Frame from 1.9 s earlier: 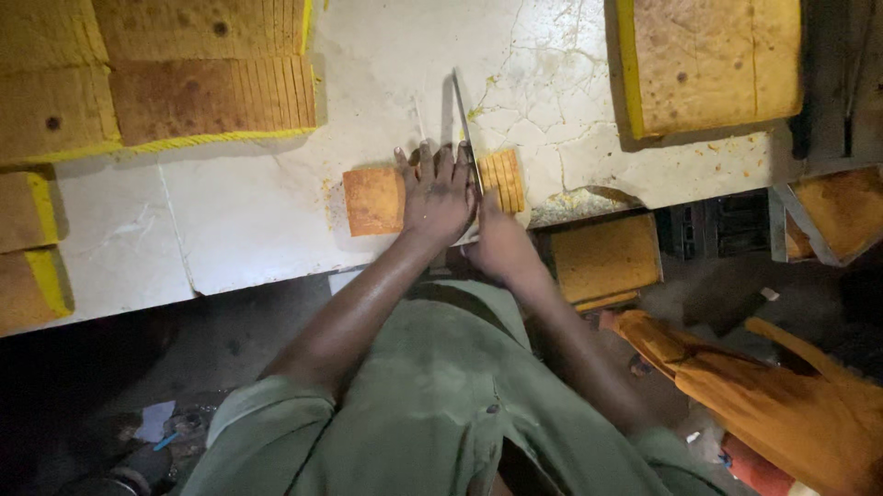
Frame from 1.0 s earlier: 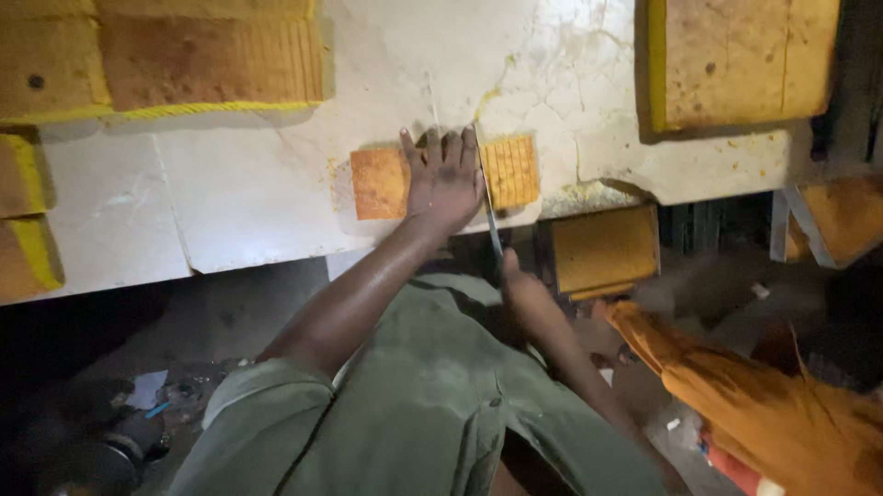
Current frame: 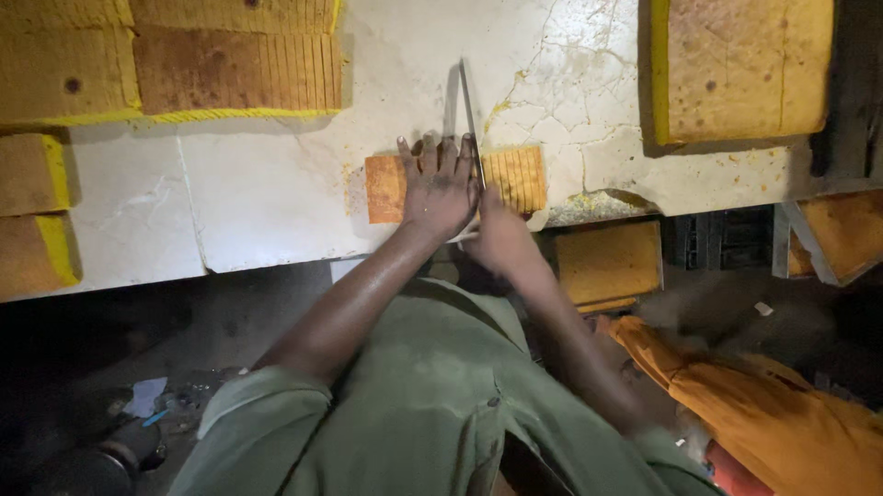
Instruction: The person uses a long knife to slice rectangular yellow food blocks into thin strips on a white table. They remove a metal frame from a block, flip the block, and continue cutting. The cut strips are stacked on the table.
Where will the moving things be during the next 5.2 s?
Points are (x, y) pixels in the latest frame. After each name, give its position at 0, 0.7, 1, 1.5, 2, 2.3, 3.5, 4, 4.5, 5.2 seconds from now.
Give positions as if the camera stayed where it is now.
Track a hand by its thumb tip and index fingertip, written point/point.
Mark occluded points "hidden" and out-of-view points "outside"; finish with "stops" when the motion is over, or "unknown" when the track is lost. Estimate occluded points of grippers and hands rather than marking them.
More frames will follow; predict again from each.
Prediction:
long knife: (475, 141) (474, 175) (471, 190) (478, 226) (468, 194) (462, 186) (467, 228) (440, 144) (442, 149) (426, 137)
left hand: (474, 181)/(463, 136) (468, 183)/(455, 139) (465, 185)/(453, 140) (459, 185)/(448, 141) (453, 183)/(443, 140) (453, 183)/(441, 141) (444, 185)/(433, 140) (435, 186)/(424, 139) (434, 186)/(423, 139) (426, 186)/(412, 140)
right hand: (479, 246)/(499, 201) (469, 269)/(490, 231) (480, 277)/(495, 245) (488, 314)/(497, 272) (479, 282)/(490, 247) (474, 274)/(485, 246) (473, 312)/(483, 270) (444, 250)/(464, 206) (444, 246)/(459, 208) (431, 234)/(444, 196)

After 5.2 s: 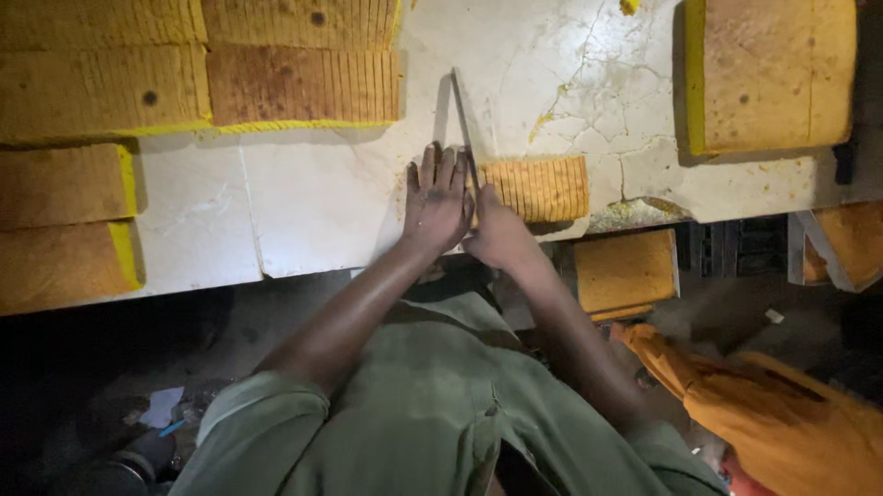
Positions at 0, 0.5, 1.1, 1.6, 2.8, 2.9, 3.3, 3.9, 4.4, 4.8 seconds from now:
long knife: (469, 147) (472, 175) (467, 187) (470, 235) (468, 248) (461, 235) (443, 165) (433, 146) (437, 200) (533, 137)
left hand: (470, 194)/(458, 150) (468, 193)/(455, 151) (462, 196)/(451, 152) (458, 195)/(446, 154) (446, 198)/(435, 152) (446, 197)/(434, 152) (437, 190)/(429, 147) (431, 192)/(424, 148) (429, 195)/(419, 151) (394, 209)/(397, 182)
right hand: (471, 241)/(484, 204) (475, 270)/(495, 230) (475, 284)/(495, 242) (465, 330)/(482, 272) (482, 330)/(490, 288) (475, 314)/(483, 275) (443, 261)/(460, 230) (435, 252)/(454, 198) (439, 284)/(451, 246) (540, 246)/(552, 203)

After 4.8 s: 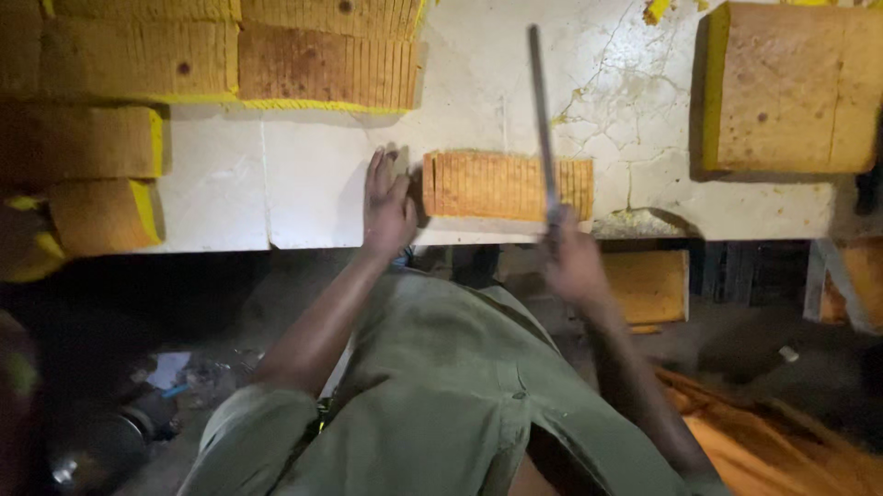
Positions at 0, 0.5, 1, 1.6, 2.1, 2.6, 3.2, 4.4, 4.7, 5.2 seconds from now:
long knife: (545, 138) (548, 97) (310, 90) (368, 98) (601, 220) (690, 244) (758, 160) (562, 224) (572, 147) (557, 191)
rectangular yellow cake block: (508, 186) (476, 181) (247, 145) (249, 145) (237, 150) stops
rectangular yellow cake block: (752, 88) (752, 88) (752, 88) (752, 88) (752, 88) (752, 88) (756, 87) (502, 198) stops
left hand: (404, 197)/(409, 172) (416, 236)/(390, 183) (263, 198)/(187, 148) (255, 184)/(178, 136) (478, 247)/(447, 203) (628, 197)/(652, 172) (741, 66)/(757, 23) (553, 243)/(565, 165) (568, 205)/(567, 154) (565, 205)/(564, 157)
right hand: (542, 247)/(558, 205) (557, 184)/(566, 175) (355, 162)/(337, 137) (401, 185)/(401, 175) (596, 300)/(606, 282) (670, 299)/(683, 293) (717, 208)/(724, 201) (566, 287)/(571, 270) (578, 235)/(587, 209) (554, 279)/(568, 253)

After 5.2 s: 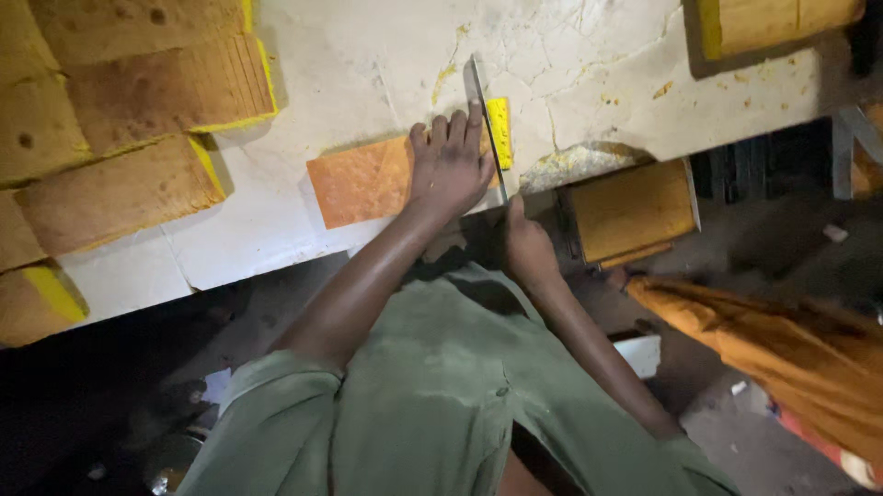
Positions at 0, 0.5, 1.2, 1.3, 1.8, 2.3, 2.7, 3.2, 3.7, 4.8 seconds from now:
long knife: (491, 138) (537, 198) (507, 183) (493, 149) (506, 193) (469, 118) (475, 121) (486, 177) (487, 190) (432, 97)
left hand: (488, 157)/(471, 104) (465, 107)/(452, 68) (485, 154)/(466, 104) (484, 153)/(466, 104) (480, 152)/(458, 107) (468, 152)/(448, 99) (469, 151)/(449, 101) (466, 154)/(444, 105) (460, 154)/(439, 104) (445, 153)/(421, 106)
right hand: (511, 235)/(519, 203) (544, 276)/(553, 255) (528, 281)/(540, 242) (510, 255)/(526, 216) (523, 300)/(533, 250) (489, 229)/(505, 196) (497, 226)/(514, 186) (504, 271)/(516, 220) (503, 287)/(515, 235) (456, 211)/(471, 166)

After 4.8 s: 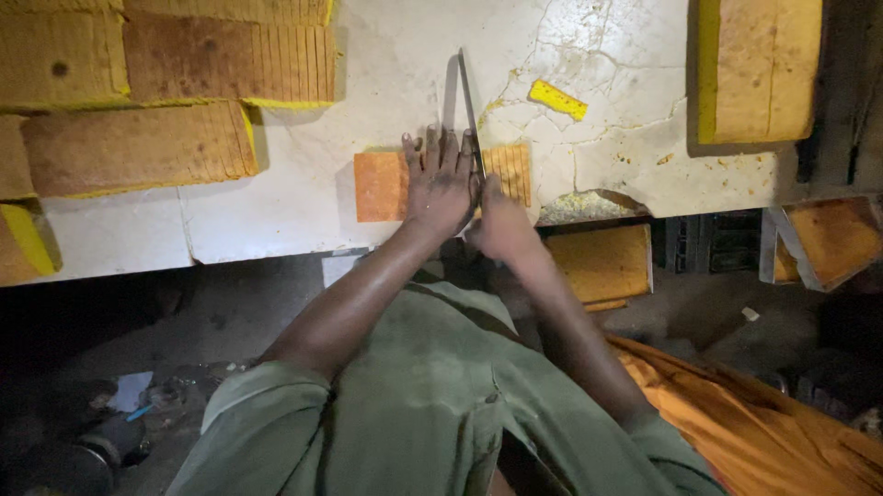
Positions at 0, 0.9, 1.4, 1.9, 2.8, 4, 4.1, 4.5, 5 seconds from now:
long knife: (472, 127) (489, 225) (469, 176) (459, 133) (473, 221) (439, 159) (459, 222) (436, 137) (443, 175)
left hand: (474, 179)/(463, 132) (468, 184)/(459, 137) (461, 181)/(451, 135) (457, 178)/(447, 131) (452, 182)/(441, 135) (435, 184)/(426, 135) (438, 184)/(427, 137) (434, 181)/(419, 131) (432, 182)/(419, 134)
right hand: (473, 233)/(493, 194) (503, 317)/(512, 275) (463, 284)/(486, 215) (459, 234)/(481, 185) (476, 312)/(493, 273) (440, 266)/(459, 208) (461, 322)/(476, 273) (438, 236)/(452, 198) (456, 274)/(467, 231)

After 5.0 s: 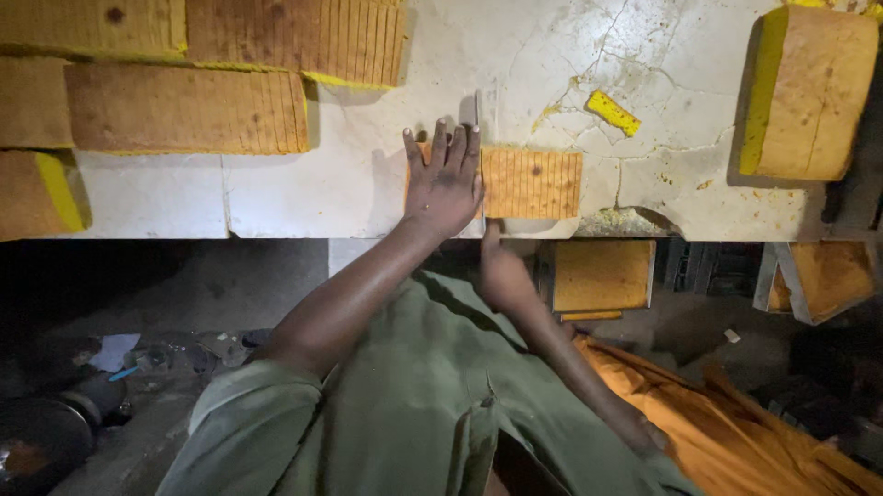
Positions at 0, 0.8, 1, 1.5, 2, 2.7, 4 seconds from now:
long knife: (481, 172) (477, 145) (467, 126) (467, 161) (477, 228) (471, 232) (457, 222)
left hand: (478, 179)/(472, 129) (468, 167)/(464, 118) (462, 170)/(455, 121) (460, 175)/(457, 128) (464, 177)/(459, 128) (457, 181)/(452, 131) (441, 177)/(437, 128)
right hand: (481, 272)/(498, 231) (465, 245)/(497, 193) (452, 230)/(469, 175) (461, 261)/(484, 221) (483, 331)/(502, 287) (464, 315)/(480, 284) (445, 314)/(474, 267)

